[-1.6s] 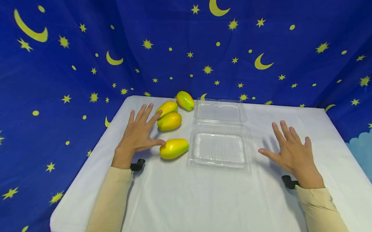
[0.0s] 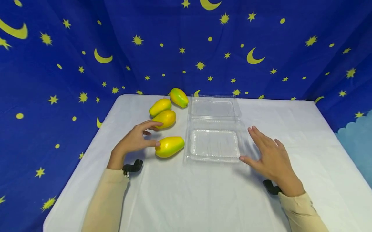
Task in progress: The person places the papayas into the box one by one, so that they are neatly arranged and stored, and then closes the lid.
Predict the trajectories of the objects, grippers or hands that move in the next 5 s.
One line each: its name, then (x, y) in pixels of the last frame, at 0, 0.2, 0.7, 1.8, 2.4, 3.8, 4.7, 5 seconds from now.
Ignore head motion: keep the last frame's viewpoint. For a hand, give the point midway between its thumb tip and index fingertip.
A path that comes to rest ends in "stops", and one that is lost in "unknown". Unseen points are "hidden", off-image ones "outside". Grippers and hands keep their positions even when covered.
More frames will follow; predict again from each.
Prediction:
yellow-green papaya: (170, 146) (170, 146) (170, 146) (172, 147) (171, 145) (170, 133) (188, 125) (196, 127)
left hand: (160, 134) (161, 136) (163, 141) (167, 146) (166, 145) (163, 133) (183, 124) (190, 126)

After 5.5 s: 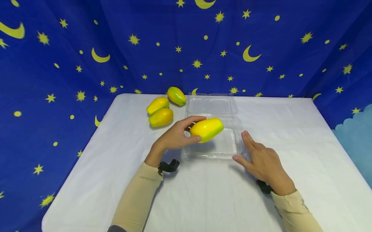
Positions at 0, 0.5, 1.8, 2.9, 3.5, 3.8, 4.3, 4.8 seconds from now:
yellow-green papaya: (206, 130) (215, 134) (223, 144) stops
left hand: (202, 129) (211, 134) (221, 143) (221, 142) (220, 138) (211, 128) (188, 114) (176, 108)

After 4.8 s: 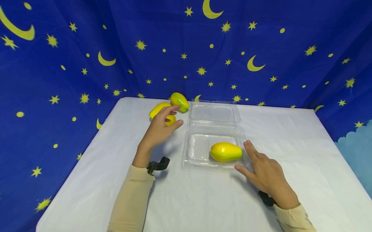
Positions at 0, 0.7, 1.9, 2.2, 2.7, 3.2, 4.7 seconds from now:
left hand: (180, 114) (168, 115) (163, 120) (163, 121) (162, 122) (162, 122) (160, 118)

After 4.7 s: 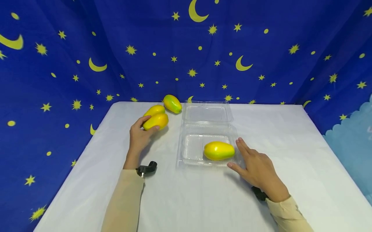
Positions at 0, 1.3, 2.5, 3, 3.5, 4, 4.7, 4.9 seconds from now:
yellow-orange papaya: (156, 122) (172, 114) (198, 118) (209, 121) (216, 125) (219, 129) stops
left hand: (153, 121) (167, 112) (192, 116) (205, 119) (212, 123) (215, 128) stops

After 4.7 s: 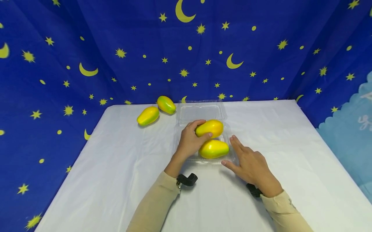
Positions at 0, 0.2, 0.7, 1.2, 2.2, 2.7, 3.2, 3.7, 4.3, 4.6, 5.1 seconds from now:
left hand: (207, 127) (209, 128) (210, 130) (210, 132) (208, 132) (206, 130) (199, 120) (188, 111) (155, 102) (148, 102) (143, 107)

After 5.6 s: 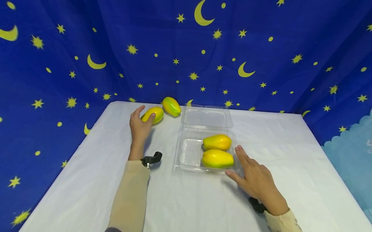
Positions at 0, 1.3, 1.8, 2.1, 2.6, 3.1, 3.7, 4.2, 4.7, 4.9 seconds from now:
yellow-green papaya: (153, 115) (154, 116) (154, 116) (155, 116) (156, 114) (156, 109) (164, 105) (178, 112) (187, 118) (189, 120)
left hand: (147, 109) (146, 114) (147, 116) (147, 115) (149, 114) (148, 109) (156, 106) (168, 112) (178, 116) (181, 118)

